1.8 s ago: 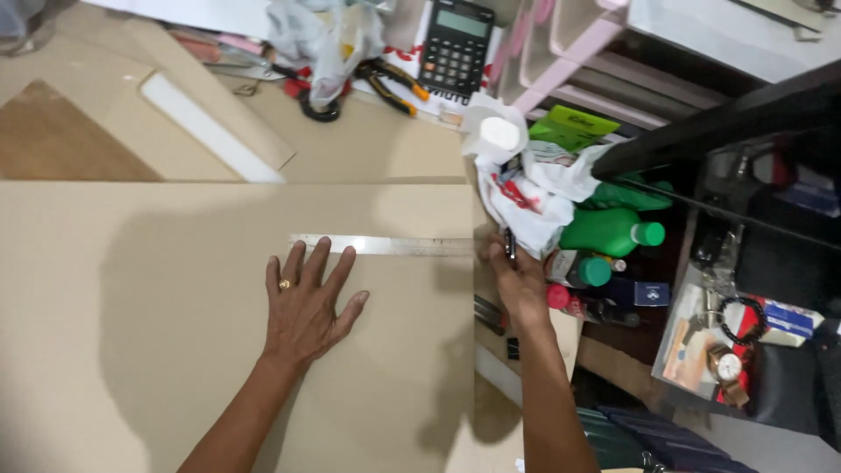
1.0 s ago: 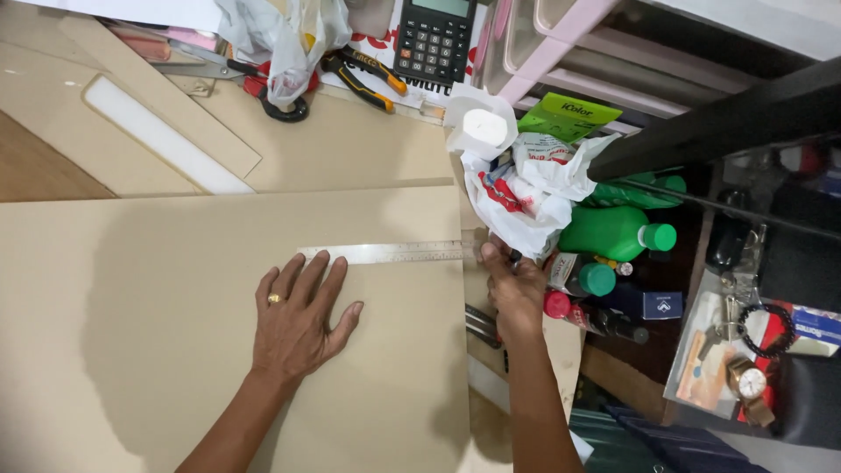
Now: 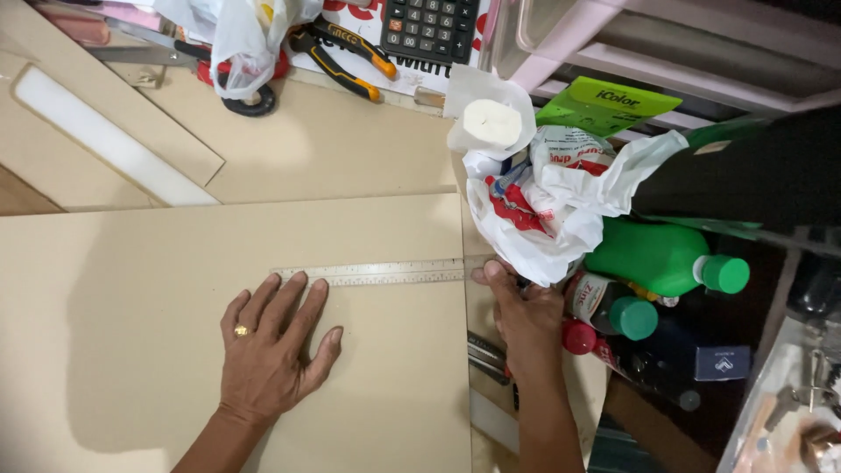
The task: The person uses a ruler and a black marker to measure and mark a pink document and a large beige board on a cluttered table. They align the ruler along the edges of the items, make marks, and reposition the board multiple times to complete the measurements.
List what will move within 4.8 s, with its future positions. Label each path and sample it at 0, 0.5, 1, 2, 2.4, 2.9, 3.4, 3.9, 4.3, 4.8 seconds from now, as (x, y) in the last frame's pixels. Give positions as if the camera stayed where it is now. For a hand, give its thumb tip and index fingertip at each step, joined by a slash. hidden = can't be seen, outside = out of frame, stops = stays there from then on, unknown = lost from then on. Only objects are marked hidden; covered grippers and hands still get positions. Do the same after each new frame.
right hand: (491, 263)/(481, 274) (494, 263)/(489, 275) (492, 262)/(492, 273) (490, 264)/(488, 275) (484, 268)/(510, 240) (489, 265)/(489, 269) (489, 266)/(481, 276) stops

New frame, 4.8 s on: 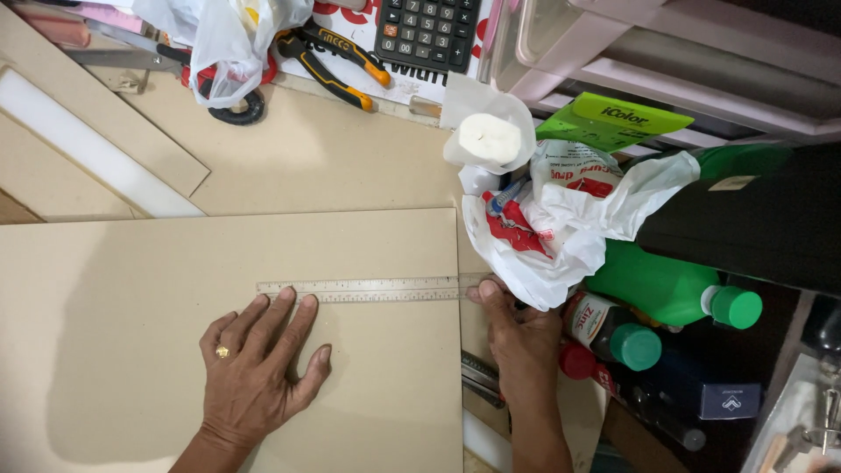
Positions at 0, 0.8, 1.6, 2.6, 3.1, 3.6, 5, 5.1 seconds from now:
clear plastic ruler: (374, 289) (375, 290) (373, 290) (361, 299) (313, 314) (328, 336) (338, 308) (341, 307)
black marker pen: hidden hidden hidden (529, 314) (328, 282) (235, 251) (519, 321) (525, 323)
left hand: (325, 346)/(312, 305) (325, 345)/(310, 304) (326, 346)/(309, 305) (312, 360)/(294, 312) (290, 368)/(274, 326) (265, 371)/(250, 334) (295, 363)/(276, 317) (299, 360)/(275, 314)
right hand: (485, 285)/(482, 291) (486, 283)/(485, 293) (486, 287)/(483, 292) (498, 301)/(504, 326) (313, 280)/(315, 279) (215, 272)/(232, 256) (479, 325)/(478, 323) (485, 329)/(487, 325)

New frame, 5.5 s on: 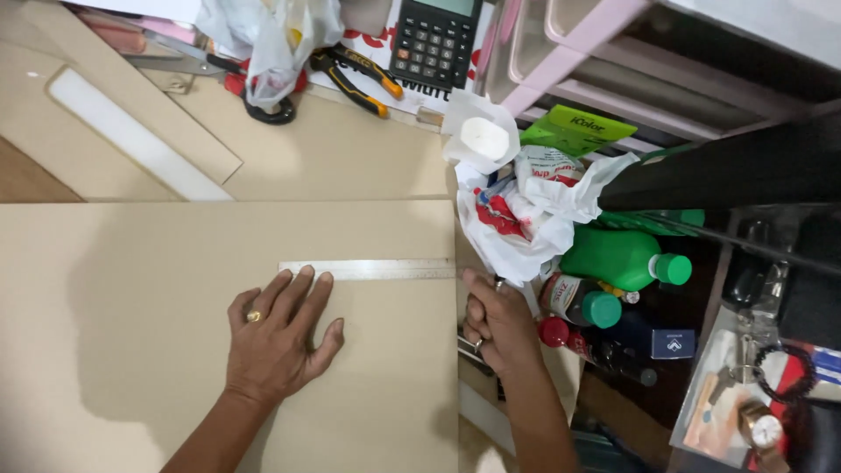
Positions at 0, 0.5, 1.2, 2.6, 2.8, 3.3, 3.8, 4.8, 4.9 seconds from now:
clear plastic ruler: (381, 269) (380, 272) (378, 274) outside outside outside outside stops
black marker pen: (497, 289) (492, 290) (490, 292) outside outside outside outside stops
bunch of blue and orange binder clips: hidden hidden hidden (527, 383) (527, 383) (527, 383) (527, 383) (514, 379) (539, 395)
left hand: (337, 317)/(326, 281) (341, 316)/(331, 279) (343, 318)/(333, 281) (320, 342)/(290, 319) (340, 426)/(317, 381) outside outside outside outside
right hand: (465, 274)/(463, 276) (461, 268)/(466, 277) (463, 270)/(468, 281) outside outside outside outside (515, 389)/(513, 372) (536, 409)/(539, 393)

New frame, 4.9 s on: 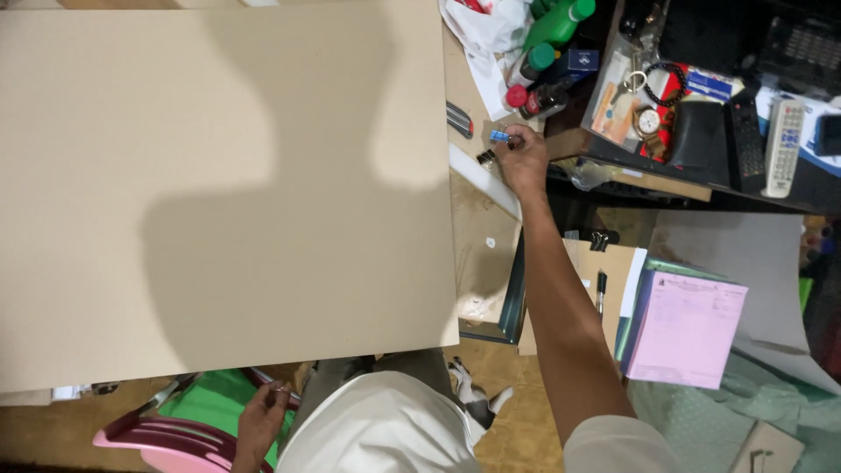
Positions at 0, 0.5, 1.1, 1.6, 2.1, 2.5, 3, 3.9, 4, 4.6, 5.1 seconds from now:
large beige board: (204, 188) (204, 188) (226, 211) (189, 198) (173, 169) (178, 172) (158, 178) (265, 167) (274, 155) (258, 161) (258, 153)
bunch of blue and orange binder clips: (506, 138) (582, 313) (575, 313) stops
small black binder clip: (486, 158) (486, 158) (486, 158) (486, 158) (486, 158) (486, 158) (486, 158) (486, 158) (486, 158) (476, 185) (480, 183)
left hand: (287, 388)/(286, 386) (281, 367)/(284, 361) (202, 360)/(211, 357) (130, 351)/(147, 337) (173, 335)/(185, 326) (204, 330)/(213, 323) (269, 322)/(277, 320) (295, 318)/(304, 307) (295, 315)/(303, 306) (272, 319)/(282, 304) (268, 314)/(271, 292)
right hand: (503, 143)/(504, 132) (574, 312)/(584, 315) (484, 305)/(495, 290) (441, 287)/(461, 279) (459, 247)/(469, 228) (454, 254)/(467, 231) (459, 247)/(462, 227) (512, 198)/(507, 195) (534, 247)/(531, 235) (488, 197)/(486, 195) (480, 197)/(482, 183)

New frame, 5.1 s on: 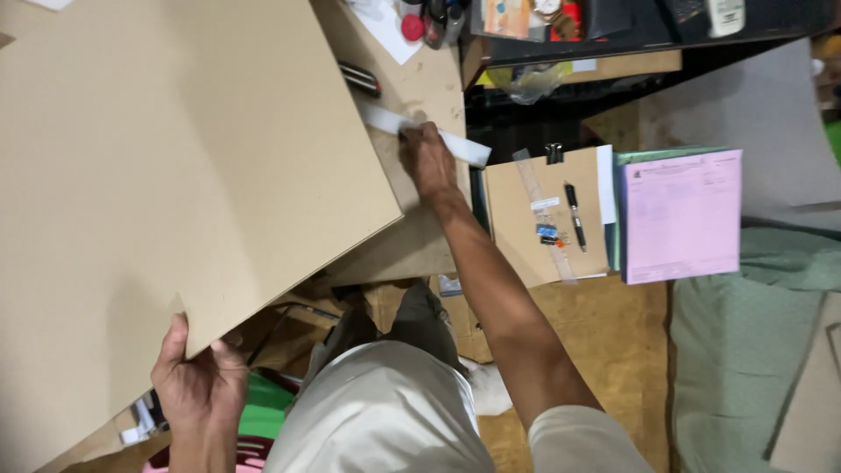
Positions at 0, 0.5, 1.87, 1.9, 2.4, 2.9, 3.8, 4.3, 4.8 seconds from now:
large beige board: (151, 171) (114, 198) (100, 197) (101, 196) (138, 210) (99, 229) (215, 152) (215, 152) (108, 203)
small black binder clip: (409, 133) (549, 216) (560, 224) stops
brown wooden plank: hidden hidden (442, 343) (447, 342) (367, 301) (261, 246) (616, 286) (659, 238) (658, 203)
left hand: (182, 318)/(188, 297) (153, 309)/(164, 297) (264, 279)/(287, 286) (266, 278)/(290, 285) (294, 278)/(318, 283) (298, 308)/(302, 316) (564, 304)/(573, 293) (378, 227)/(381, 217) (193, 286)/(194, 281)
right hand: (405, 146)/(403, 131) (547, 218)/(535, 221) (536, 391)/(513, 387) (536, 391)/(513, 387) unknown

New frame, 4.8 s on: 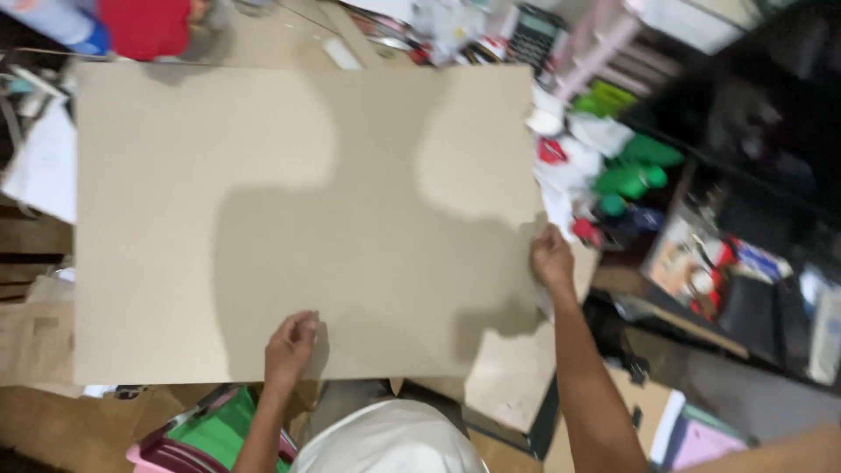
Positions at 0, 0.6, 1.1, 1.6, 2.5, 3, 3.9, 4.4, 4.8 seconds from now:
large beige board: (305, 223) (285, 205) (389, 147) (436, 152) (453, 242) (459, 249) (297, 254) stops
long white plastic strip: (342, 54) (342, 54) (342, 54) (493, 257) (466, 226) (631, 468) outside outside hidden
metal utility knives: hidden hidden hidden (499, 215) (485, 223) outside outside hidden hidden
left hand: (312, 316)/(308, 308) (484, 210)/(498, 197) (521, 190)/(527, 197) (513, 202)/(526, 193) (518, 225)/(515, 195) (505, 220)/(524, 186) (416, 302)/(419, 277) (326, 413)/(322, 409) (280, 396)/(285, 383)
right hand: (538, 238)/(546, 226) (543, 200)/(546, 193) (535, 248)/(527, 222) (501, 250)/(519, 220) (489, 247)/(489, 241) outside outside (688, 463)/outside (524, 337)/(527, 316)

